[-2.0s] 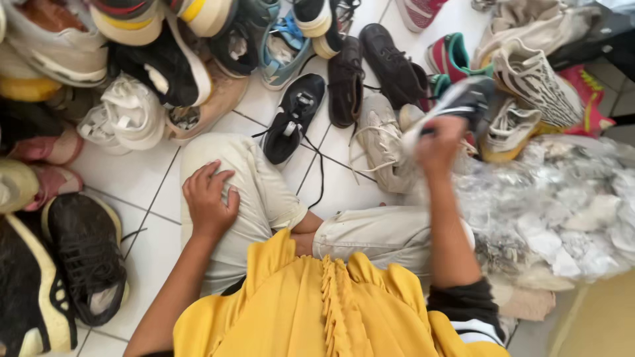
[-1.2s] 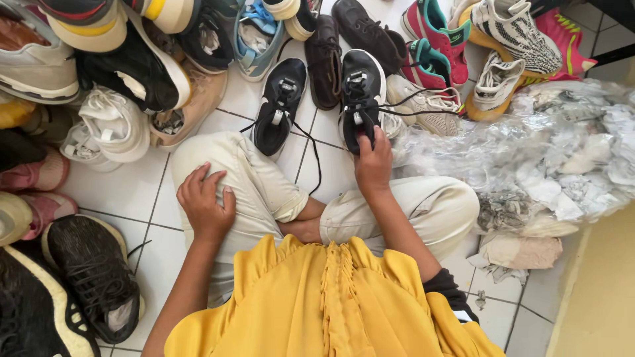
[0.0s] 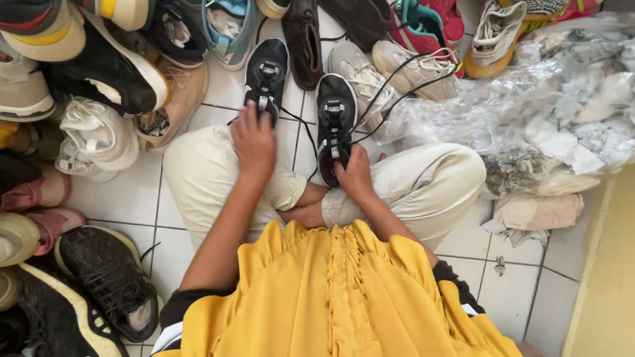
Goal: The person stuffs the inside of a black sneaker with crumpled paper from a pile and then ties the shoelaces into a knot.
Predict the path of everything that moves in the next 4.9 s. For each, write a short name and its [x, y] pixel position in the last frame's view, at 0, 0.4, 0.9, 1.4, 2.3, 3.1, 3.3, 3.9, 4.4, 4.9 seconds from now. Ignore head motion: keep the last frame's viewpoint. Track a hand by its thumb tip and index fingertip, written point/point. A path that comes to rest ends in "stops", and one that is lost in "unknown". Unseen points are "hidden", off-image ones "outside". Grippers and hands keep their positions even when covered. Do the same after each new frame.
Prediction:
black sneaker with white sole: [335, 127] [333, 123] [334, 130] [335, 127] [336, 129] [305, 143] [302, 152] stops
clear plastic bag of crumpled paper: [526, 114] [526, 114] [526, 114] [526, 114] [526, 114] [526, 114] [526, 114] [567, 122] [557, 133] [538, 129]
left hand: [270, 128]/[267, 115] [331, 153]/[329, 146] [165, 119]/[152, 117] [338, 160]/[332, 137] [337, 152]/[339, 148] [297, 138]/[295, 142] [290, 153]/[291, 152] [280, 159]/[284, 155] [279, 158]/[279, 158] [287, 160]/[278, 148]
right hand: [336, 163]/[349, 144] [340, 170]/[345, 139] [386, 140]/[388, 136] [419, 105]/[435, 99] [348, 161]/[355, 148] [342, 169]/[345, 154] [434, 148]/[430, 138] [550, 159]/[618, 167] [526, 194]/[567, 187] [504, 215]/[536, 192]

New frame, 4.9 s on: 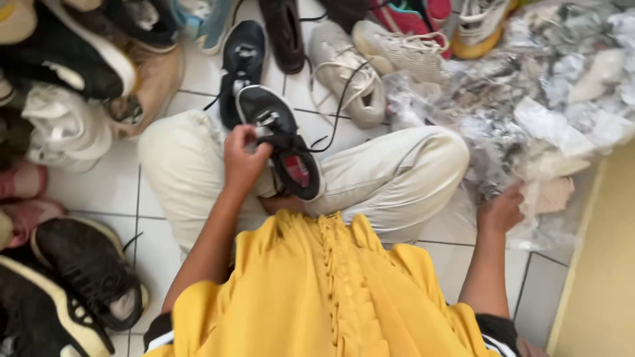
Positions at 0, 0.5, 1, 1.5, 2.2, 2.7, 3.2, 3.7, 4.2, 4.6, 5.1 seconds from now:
black sneaker with white sole: [279, 142] [277, 142] [271, 135] [263, 129] [274, 127] [277, 126] stops
clear plastic bag of crumpled paper: [526, 114] [512, 111] [512, 111] [512, 111] [512, 111] [536, 113] [542, 111] [532, 115] [534, 112] [533, 105] [542, 99]
small crumpled paper ball: hidden [484, 185] [293, 170] [291, 158] hidden hidden hidden hidden hidden hidden hidden
left hand: [265, 145]/[256, 133] [279, 145]/[269, 137] [282, 141]/[276, 134] [283, 149]/[280, 146] [292, 149]/[290, 143] [286, 146]/[284, 139] [286, 146]/[285, 140] [282, 149]/[281, 145] [287, 146]/[286, 142] stops
right hand: [491, 203]/[523, 179] [472, 194]/[494, 163] [303, 190]/[297, 172] [296, 157]/[297, 148] [306, 145]/[305, 124] [487, 162]/[487, 160] [495, 150]/[505, 141] [453, 135]/[458, 133] [500, 143]/[520, 134] [524, 134]/[527, 129] [519, 104]/[520, 116]

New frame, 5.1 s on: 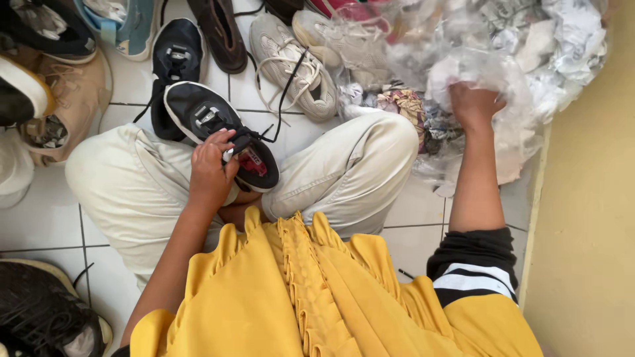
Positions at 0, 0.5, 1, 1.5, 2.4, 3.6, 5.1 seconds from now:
black sneaker with white sole: [222, 135] [219, 134] [217, 135] [212, 138] [208, 132] [240, 125] [243, 125]
clear plastic bag of crumpled paper: [481, 74] [478, 60] [482, 59] [475, 72] [446, 83] stops
large crumpled printed paper wad: hidden hidden hidden [424, 165] [240, 188] [261, 168] [254, 140]
left hand: [235, 155]/[232, 148] [235, 155]/[231, 150] [232, 153]/[228, 147] [230, 149]/[226, 138] [233, 144]/[233, 139] [264, 125]/[262, 120] [255, 147]/[235, 119]
right hand: [461, 82]/[465, 93] [416, 73]/[438, 55] [428, 82]/[463, 53] [400, 161]/[392, 150] [249, 161]/[260, 146] [257, 131]/[273, 123] [263, 149]/[275, 127]

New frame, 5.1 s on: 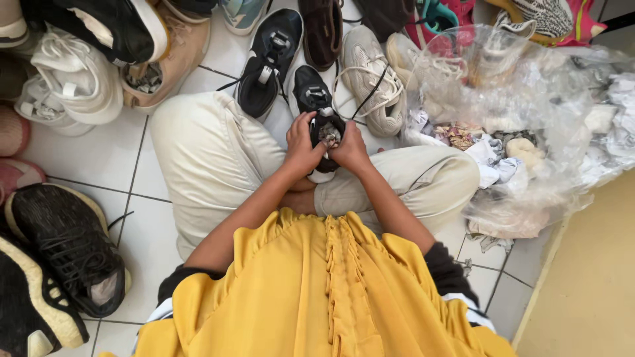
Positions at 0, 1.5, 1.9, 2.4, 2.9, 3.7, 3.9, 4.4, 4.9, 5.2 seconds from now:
black sneaker with white sole: [319, 119] [370, 197] [376, 300] [346, 148] [316, 142] [323, 144] [319, 141] [312, 141] [318, 145] [317, 144]
large crumpled printed paper wad: [328, 136] hidden hidden hidden [319, 163] stops
left hand: [324, 142]/[315, 112] [335, 254]/[360, 247] [343, 318]/[370, 325] [339, 209]/[335, 211] [315, 166]/[319, 156] [275, 169]/[269, 173] [271, 168]/[266, 168] [273, 167]/[268, 170] [243, 130]/[229, 128] [165, 60]/[145, 51]
right hand: [328, 146]/[343, 129] [354, 219]/[379, 214] [375, 305]/[396, 310] [342, 176]/[356, 173] [335, 166]/[338, 155] [382, 175]/[377, 175] [379, 167]/[376, 167] [417, 153]/[419, 156] [484, 133]/[492, 130] [402, 128]/[405, 119]

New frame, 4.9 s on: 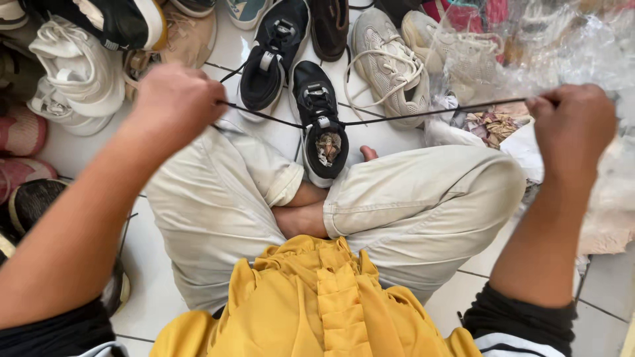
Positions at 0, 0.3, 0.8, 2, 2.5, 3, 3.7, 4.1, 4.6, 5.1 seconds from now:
left hand: [232, 105]/[217, 106] [140, 23]/[126, 23] [302, 116]/[307, 114] [334, 92]/[338, 93] [321, 111]/[330, 99] [333, 116]/[326, 108] [280, 93]/[283, 98] [268, 109]/[269, 116] [249, 123]/[246, 126] [298, 128]/[302, 118]
right hand: [530, 99]/[540, 94] [421, 102]/[424, 92] [352, 117]/[349, 118] [337, 98]/[335, 98] [337, 104]/[343, 98] [338, 108]/[338, 111] [356, 102]/[366, 105] [379, 85]/[379, 104] [387, 111]/[392, 116] [342, 129]/[331, 113]

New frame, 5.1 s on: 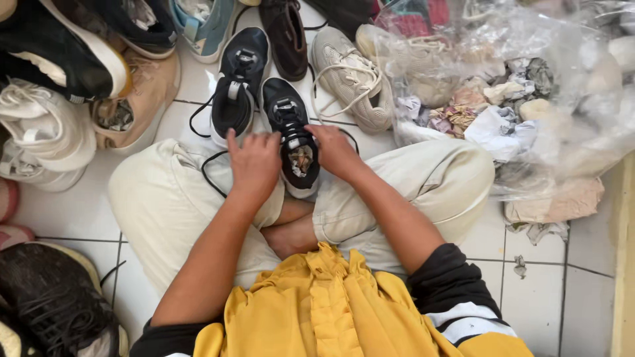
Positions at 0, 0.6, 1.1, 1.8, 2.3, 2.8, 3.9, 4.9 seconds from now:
left hand: [275, 146]/[277, 136] [277, 148]/[267, 147] [278, 148]/[272, 148] [271, 143]/[267, 143] [271, 142]/[270, 144] [268, 152]/[269, 151] [294, 206]/[297, 193] [283, 143]/[278, 145]
right hand: [318, 140]/[305, 127] [319, 138]/[323, 136] [318, 142]/[316, 139] [311, 135]/[312, 137] [311, 135]/[310, 138] [299, 138]/[304, 136] [327, 146]/[322, 145] [326, 142]/[330, 144]

